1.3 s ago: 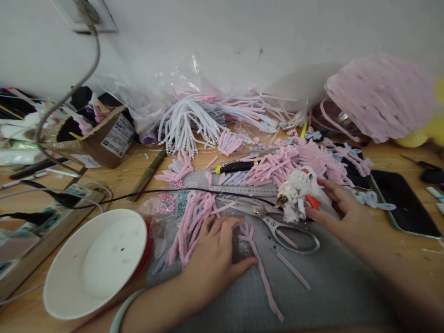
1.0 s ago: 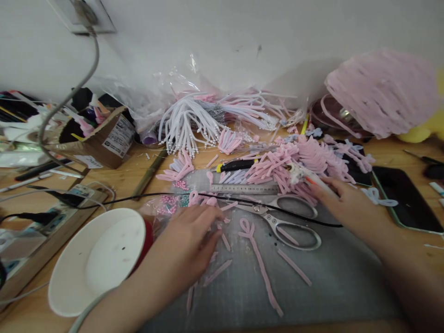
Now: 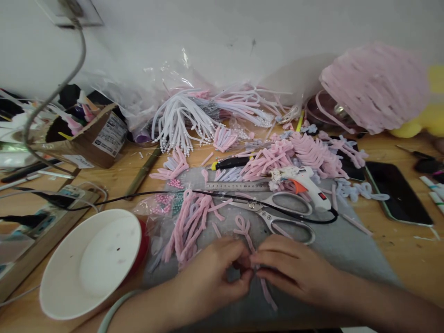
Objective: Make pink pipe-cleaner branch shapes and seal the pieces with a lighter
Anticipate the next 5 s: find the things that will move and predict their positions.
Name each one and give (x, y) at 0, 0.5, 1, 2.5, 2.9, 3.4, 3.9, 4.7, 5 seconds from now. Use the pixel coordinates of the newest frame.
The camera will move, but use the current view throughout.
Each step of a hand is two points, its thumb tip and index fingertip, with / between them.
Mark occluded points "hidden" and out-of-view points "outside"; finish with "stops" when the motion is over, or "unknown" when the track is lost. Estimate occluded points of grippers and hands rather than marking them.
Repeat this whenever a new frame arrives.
short pink pipe-cleaner piece: (251, 264) (252, 258) (256, 268) (246, 236) stops
left hand: (243, 270)/(247, 274) (243, 263)/(247, 266) (253, 271)/(255, 272) (235, 240)/(237, 243) (235, 239)/(237, 242) (235, 237)/(238, 241) (235, 236)/(238, 239) (235, 239)/(236, 241) (244, 272)/(252, 267)
right hand: (262, 279)/(249, 268) (263, 261)/(254, 262) (267, 273)/(260, 278) (261, 227)/(253, 232) (259, 227)/(251, 230) (257, 226)/(250, 229) (261, 243)/(250, 240) (257, 247)/(249, 241) (258, 249)/(248, 239)

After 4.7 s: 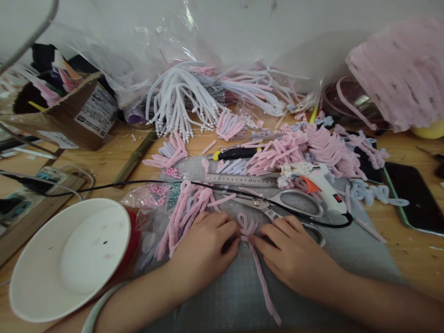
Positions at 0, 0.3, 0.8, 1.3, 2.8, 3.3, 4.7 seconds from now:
white hot glue gun: (315, 179) (315, 179) (315, 179) (309, 178) (292, 217) (290, 217) (300, 174)
left hand: (236, 239)/(238, 242) (248, 282)/(258, 276) (258, 301)/(254, 286) (252, 285)/(267, 269) (238, 248)/(246, 240) (237, 249)/(246, 241) (207, 255)/(188, 261)
right hand: (261, 249)/(252, 242) (261, 251)/(251, 240) (263, 252)/(252, 241) (304, 189)/(306, 193) (305, 222)/(305, 213) (306, 221)/(301, 213) (300, 188)/(303, 178)

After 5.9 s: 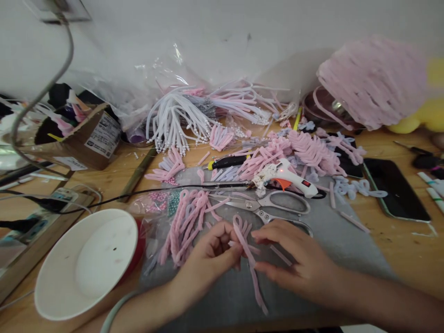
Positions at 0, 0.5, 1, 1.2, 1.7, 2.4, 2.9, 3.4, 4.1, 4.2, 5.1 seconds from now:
short pink pipe-cleaner piece: (243, 245) (257, 262) (253, 257) (252, 262) (251, 284) (246, 243) stops
left hand: (249, 243)/(240, 249) (242, 265)/(238, 274) (233, 257)/(235, 244) (245, 270)/(247, 272) (245, 292)/(249, 305) (236, 245)/(245, 244) stops
right hand: (258, 268)/(253, 242) (260, 262)/(263, 263) (253, 256)/(258, 259) (250, 266)/(253, 266) (261, 295)/(257, 300) (258, 243)/(253, 243) (256, 238)/(252, 239) (257, 237)/(251, 239) stops

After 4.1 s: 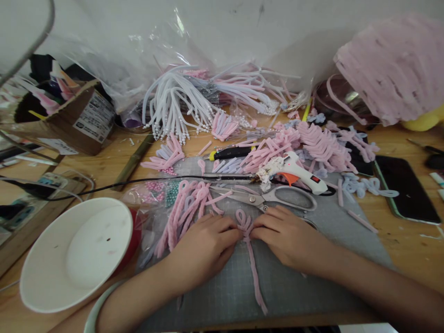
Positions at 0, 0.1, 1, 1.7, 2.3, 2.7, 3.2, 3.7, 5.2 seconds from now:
right hand: (261, 237)/(253, 238) (262, 236)/(252, 238) (259, 235)/(251, 238) (258, 236)/(255, 235) (254, 235)/(252, 234) (254, 232)/(250, 230) (256, 232)/(252, 231) (254, 234)/(251, 234) (252, 230)/(250, 231)

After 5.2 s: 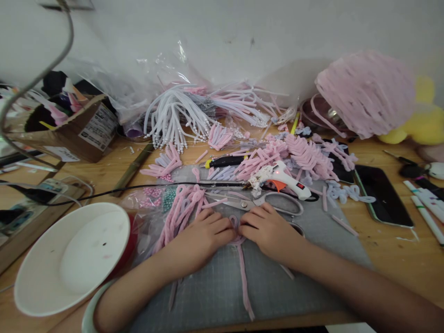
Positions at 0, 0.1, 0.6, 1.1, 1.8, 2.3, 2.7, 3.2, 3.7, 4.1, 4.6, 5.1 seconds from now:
left hand: (224, 240)/(235, 240) (224, 240)/(236, 241) (223, 229)/(228, 231) (224, 234)/(228, 237) (228, 242)/(233, 244) (233, 248)/(239, 246) (232, 246)/(237, 246) (233, 249)/(237, 248) (234, 247)/(235, 247) (235, 245)/(235, 246) (234, 249)/(230, 251) (232, 253)/(227, 254)
right hand: (243, 233)/(242, 235) (243, 232)/(242, 234) (247, 228)/(242, 229) (244, 232)/(240, 229) (245, 234)/(240, 234) (247, 240)/(245, 236) (249, 242)/(245, 239) (247, 242)/(243, 238) (246, 241)/(246, 240) (248, 246)/(244, 243) (248, 249)/(245, 246) (248, 253)/(244, 246)

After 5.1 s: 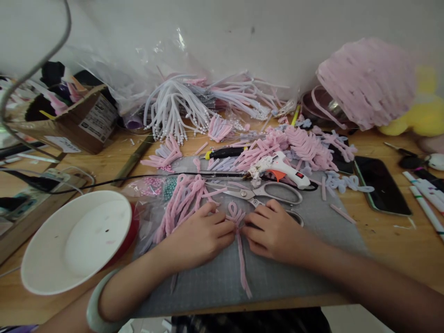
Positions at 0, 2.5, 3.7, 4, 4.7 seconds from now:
short pink pipe-cleaner piece: hidden (217, 206) (248, 188) (248, 187) (269, 217)
small lighter: hidden hidden (331, 178) (335, 174) (306, 178)
left hand: (232, 239)/(227, 240) (212, 195)/(212, 199) (257, 195)/(249, 202) (257, 196)/(249, 204) (269, 231)/(266, 240)

